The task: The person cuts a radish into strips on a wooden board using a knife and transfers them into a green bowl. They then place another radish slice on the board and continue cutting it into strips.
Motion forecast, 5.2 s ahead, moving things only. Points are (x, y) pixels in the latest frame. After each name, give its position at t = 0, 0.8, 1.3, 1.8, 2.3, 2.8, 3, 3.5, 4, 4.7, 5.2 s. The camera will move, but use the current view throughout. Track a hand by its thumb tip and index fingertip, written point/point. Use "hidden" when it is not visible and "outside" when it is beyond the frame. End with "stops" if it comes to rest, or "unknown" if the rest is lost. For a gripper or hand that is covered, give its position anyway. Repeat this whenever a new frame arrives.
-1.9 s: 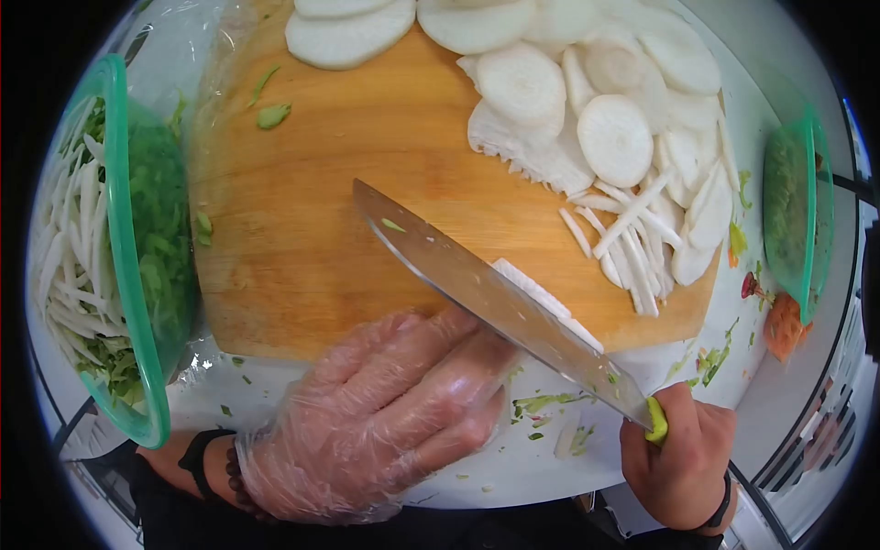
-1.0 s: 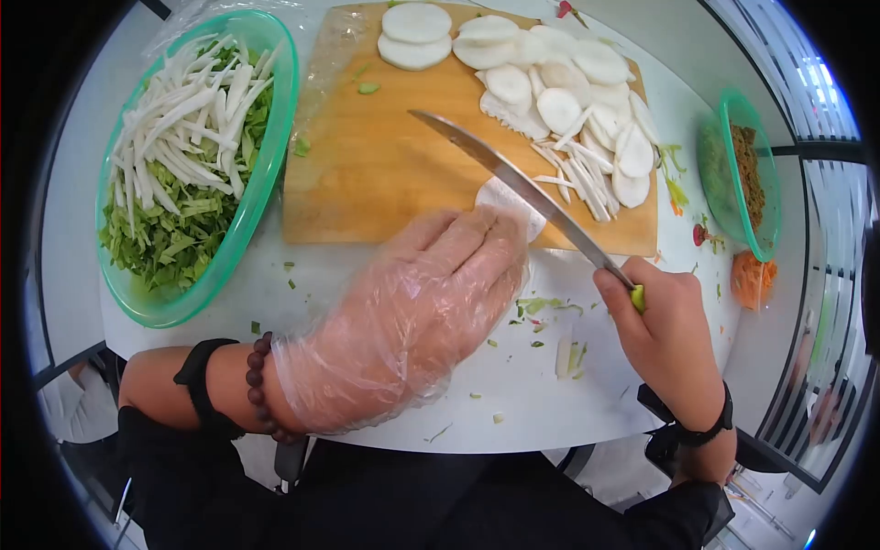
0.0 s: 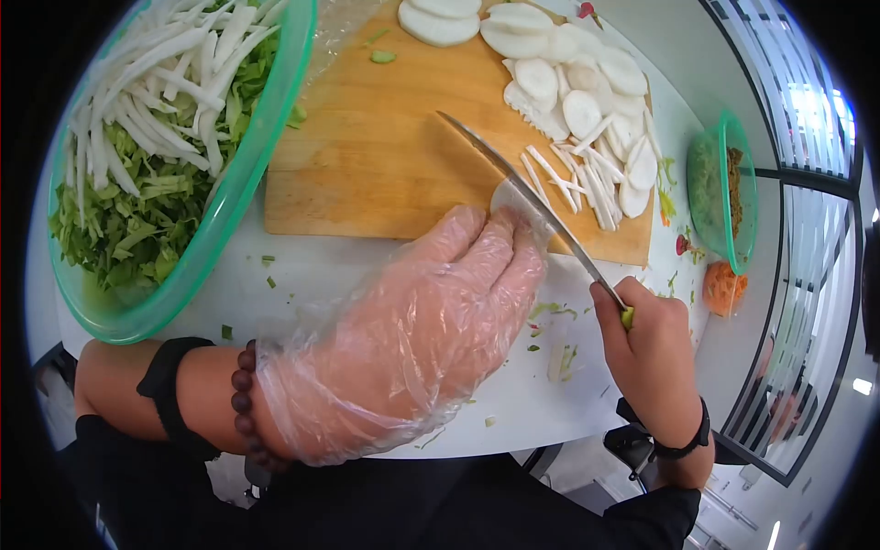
knife with green handle: (545, 213) (537, 191) (522, 208) (518, 212) (518, 214) (519, 212) (519, 219) (525, 189) (546, 183) (579, 186) (585, 188)
white radish slice: (517, 206) (520, 216) (513, 219) (508, 225) (509, 229) (508, 229) hidden hidden hidden hidden hidden
left hand: (477, 310)/(504, 261) (463, 324)/(506, 261) (457, 326)/(498, 267) (455, 330)/(489, 274) (461, 326)/(506, 260) (461, 326)/(502, 269) (463, 327)/(503, 268) (457, 332)/(501, 275) (463, 313)/(513, 265) (457, 311)/(500, 264) (457, 311)/(489, 269)
right hand: (591, 301)/(612, 315) (580, 283)/(601, 295) (568, 299)/(591, 314) (563, 295)/(590, 317) (562, 303)/(591, 330) (562, 298)/(591, 336) (562, 309)/(589, 343) (560, 277)/(589, 317) (569, 271)/(578, 293) (576, 261)/(586, 307) (586, 282)/(591, 326)

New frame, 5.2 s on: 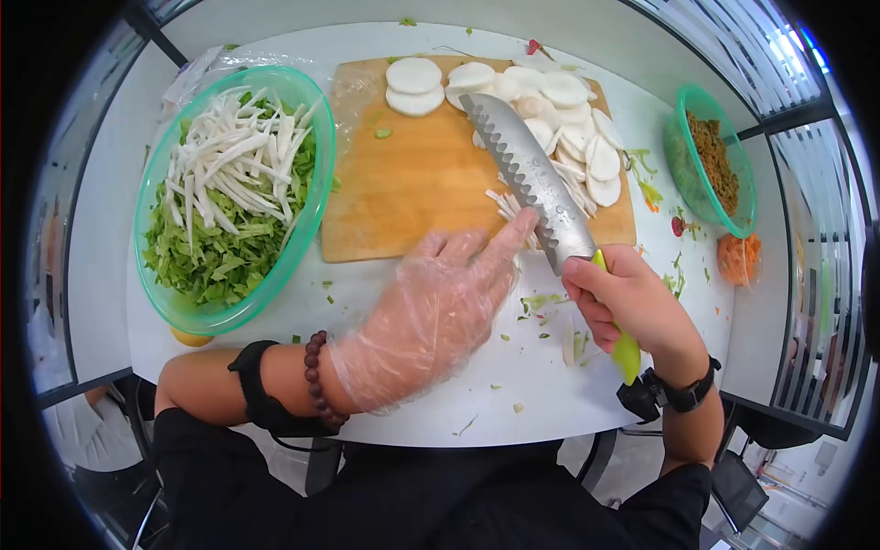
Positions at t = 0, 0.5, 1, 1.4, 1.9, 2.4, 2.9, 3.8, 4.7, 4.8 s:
knife with green handle: (542, 192) (642, 146) (709, 176) (715, 189) (705, 194) (701, 194) (696, 195) (689, 185) stops
bunch of radish strips: (575, 190) (575, 190) (570, 199) (551, 203) (547, 211) (543, 207) (536, 165) (253, 151) stops
left hand: (470, 306)/(488, 270) (478, 316)/(505, 273) (524, 238)/(615, 177) (536, 217)/(601, 204) (542, 222)/(565, 209) (532, 216)/(553, 209) (534, 173)/(525, 144) (214, 31)/(202, 28) (552, 189)/(567, 160) (553, 191)/(572, 162)
right hand: (561, 263)/(577, 299) (644, 208)/(647, 255) (699, 217)/(691, 246) (700, 223)/(695, 245) (691, 227)/(681, 244) (687, 225)/(676, 239) (684, 225)/(671, 239) (676, 222)/(667, 238) stops

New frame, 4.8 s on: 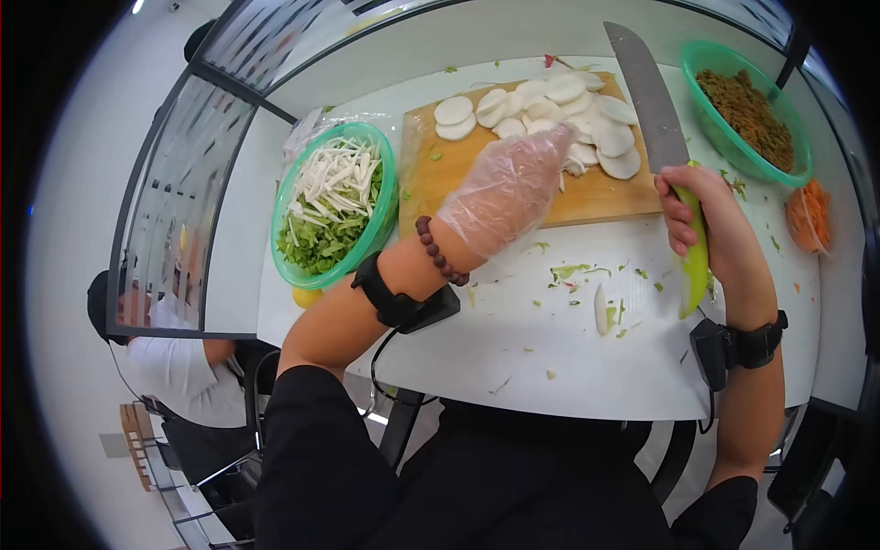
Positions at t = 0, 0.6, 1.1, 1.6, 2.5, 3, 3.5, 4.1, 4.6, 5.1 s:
small radish piece: (583, 154) (583, 154) (583, 154) (583, 154) (583, 154) (583, 154) (583, 154) (583, 154) (583, 154) (552, 175)
left hand: (557, 171)/(564, 143) (311, 196)/(311, 179) (339, 234)/(328, 182) (359, 174)/(354, 149) (562, 174)/(559, 156) (537, 156)/(531, 150) (342, 135)/(332, 119) (543, 180)/(537, 178) (491, 168)/(493, 145) (531, 171)/(535, 154)

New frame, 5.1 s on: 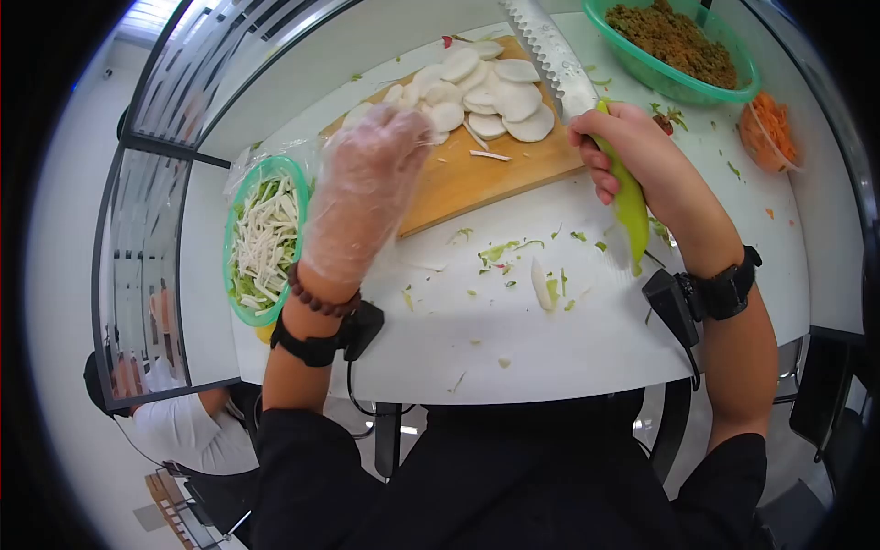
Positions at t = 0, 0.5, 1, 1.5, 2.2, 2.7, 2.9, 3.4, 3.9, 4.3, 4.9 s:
knife with green handle: (567, 74) (490, 146) (485, 183) (474, 165) (463, 170) (470, 187) (455, 182) (461, 178) (469, 174) (470, 151) (500, 182)
small radish piece: (468, 166) (445, 188) (463, 191) (456, 191) (452, 192) (446, 195) (442, 192) (438, 184) (416, 178) (414, 174) (405, 178)
left hand: (428, 161)/(427, 143) (425, 264)/(434, 216) (424, 265)/(426, 242) (424, 265)/(424, 243) (424, 271)/(423, 241) (427, 277)/(424, 242) (428, 281)/(427, 243) (430, 283)/(429, 243) (428, 279)/(417, 249) (431, 276)/(421, 245) (427, 276)/(418, 241)
right hand: (574, 127)/(579, 143) (531, 182)/(573, 202) (526, 229)/(550, 236) (508, 204)/(533, 211) (490, 207)/(524, 219) (499, 226)/(531, 238) (485, 216)/(521, 229) (489, 212)/(530, 223) (496, 209)/(543, 223) (507, 197)/(549, 213) (534, 213)/(577, 227)

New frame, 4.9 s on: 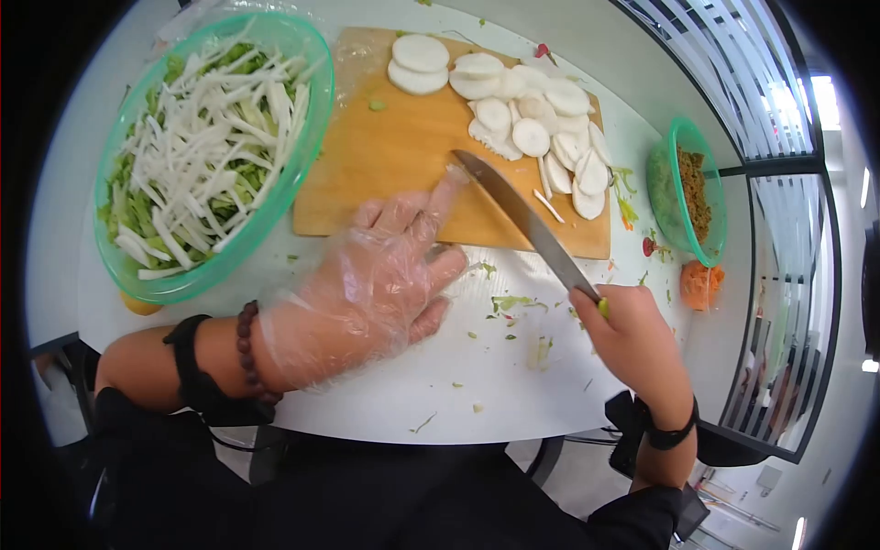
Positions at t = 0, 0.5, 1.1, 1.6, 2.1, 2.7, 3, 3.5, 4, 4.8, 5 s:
knife with green handle: (542, 238) (612, 311) (567, 267) (542, 308) (465, 148) (553, 161) (684, 175) (693, 219) (686, 218) (680, 219) (678, 216)
small radish piece: (458, 173) (496, 177) hidden hidden hidden hidden hidden hidden hidden hidden hidden
small round radish slice: (531, 136) (531, 136) (531, 136) (477, 131) (468, 128) stops
left hand: (422, 302)/(437, 260) (448, 275)/(470, 182) (492, 271)/(506, 175) (512, 285)/(510, 180) (152, 134)/(159, 86) (427, 321)/(446, 302) (433, 288)/(430, 277) (173, 103)/(180, 84) (540, 345)/(563, 339) (509, 292)/(522, 284) (534, 285)/(552, 281)
right hand: (572, 292)/(595, 318) (608, 363)/(606, 391) (570, 319)/(576, 351) (542, 350)/(546, 381) (476, 258)/(498, 299) (594, 243)/(611, 228) (657, 245)/(652, 255) (680, 263)/(670, 276) (673, 263)/(664, 278) stops

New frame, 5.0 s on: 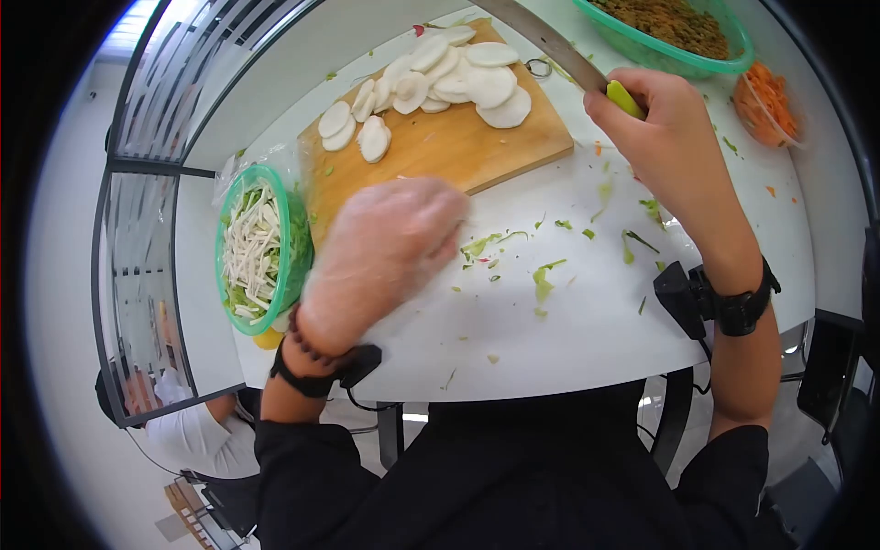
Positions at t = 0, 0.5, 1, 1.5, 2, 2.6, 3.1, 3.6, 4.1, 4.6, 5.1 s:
knife with green handle: (555, 45) (553, 32) (531, 34) (532, 54) (496, 149) (512, 209) (526, 204) (529, 223) (528, 209) (530, 207) (521, 164)
small round radish slice: (374, 143) (374, 143) (373, 139) (425, 182) (433, 173) (455, 183) (455, 198) (471, 195) (461, 190) (462, 188) (452, 185)
left hand: (445, 223)/(453, 211) (298, 235)/(289, 216) (366, 139)/(357, 130) (423, 190)/(418, 153) (420, 241)/(422, 189) (422, 247)/(434, 209) (416, 260)/(434, 221) (416, 271)/(434, 228) (420, 257)/(439, 217) (414, 258)/(437, 218) (420, 245)/(434, 203)
right hand: (596, 97)/(628, 122) (602, 94)/(627, 119) (595, 105)/(625, 126) (582, 110)/(612, 131) (537, 174)/(536, 161) (598, 220)/(566, 182) (607, 210)/(562, 168) (590, 225)/(563, 198) (605, 219)/(570, 192) (597, 216)/(567, 191) (584, 198)/(563, 180)

